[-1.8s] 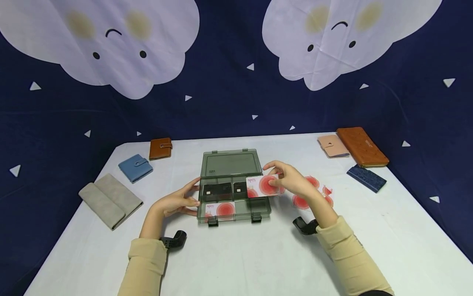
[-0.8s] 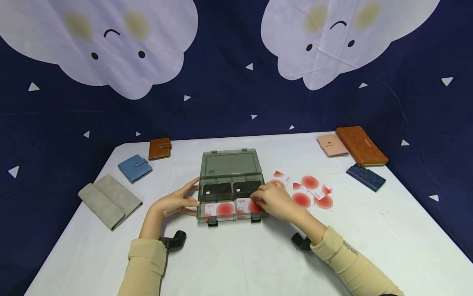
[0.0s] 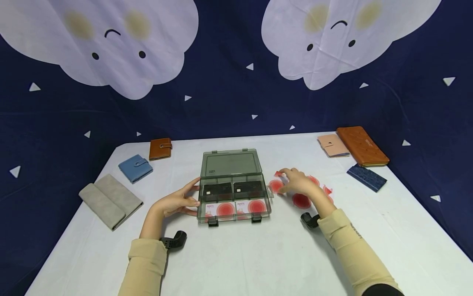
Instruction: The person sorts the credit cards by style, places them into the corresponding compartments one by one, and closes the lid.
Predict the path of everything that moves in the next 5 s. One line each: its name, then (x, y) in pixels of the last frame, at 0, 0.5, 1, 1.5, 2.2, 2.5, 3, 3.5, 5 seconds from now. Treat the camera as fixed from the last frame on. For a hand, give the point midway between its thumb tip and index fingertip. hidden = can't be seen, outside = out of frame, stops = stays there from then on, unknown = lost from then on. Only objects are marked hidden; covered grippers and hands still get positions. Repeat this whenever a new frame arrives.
red and white credit card: (277, 184) (279, 184) (280, 179) (282, 169) (250, 180) (229, 197) (221, 209) stops
right hand: (279, 182) (285, 187) (288, 176) (287, 170) (258, 175) (241, 189) (232, 202) (232, 203) (313, 185)

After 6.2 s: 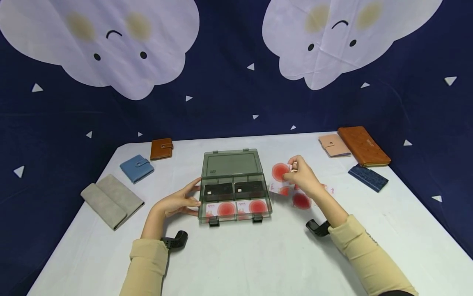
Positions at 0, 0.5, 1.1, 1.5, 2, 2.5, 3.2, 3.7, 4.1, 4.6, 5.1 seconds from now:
red and white credit card: (280, 178) (261, 186) (252, 205) stops
red and white credit card: (301, 199) (301, 199) (301, 199) (301, 199) (301, 199) (301, 196) (292, 178) (251, 181) (235, 203) (223, 207) (222, 209)
right hand: (287, 171) (266, 179) (258, 200) (260, 201) (294, 186) (302, 195) (295, 175) (258, 184) (236, 196) (232, 202) (235, 202)

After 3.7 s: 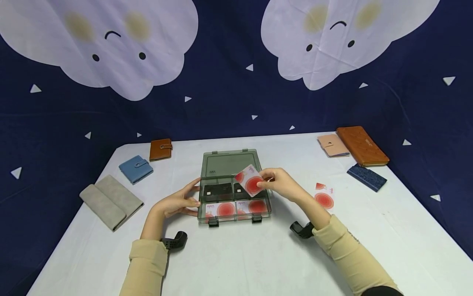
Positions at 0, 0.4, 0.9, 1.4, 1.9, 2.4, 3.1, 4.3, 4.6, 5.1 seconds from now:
red and white credit card: (251, 181) (234, 203) (222, 207) stops
red and white credit card: (324, 197) (324, 197) (324, 197) (324, 197) (324, 197) (324, 197) (323, 196) (264, 183) (251, 198) (251, 206)
right hand: (257, 184) (235, 196) (232, 202) (234, 202) (263, 189) (306, 183) (329, 199) (273, 178) (258, 191) (255, 199)

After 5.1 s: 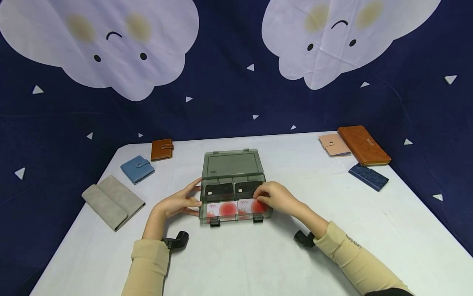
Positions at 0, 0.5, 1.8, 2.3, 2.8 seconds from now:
left hand: (203, 190) (202, 191) (213, 190) (220, 222) (220, 222)
right hand: (256, 199) (261, 159) (259, 188) (257, 224) (256, 224)

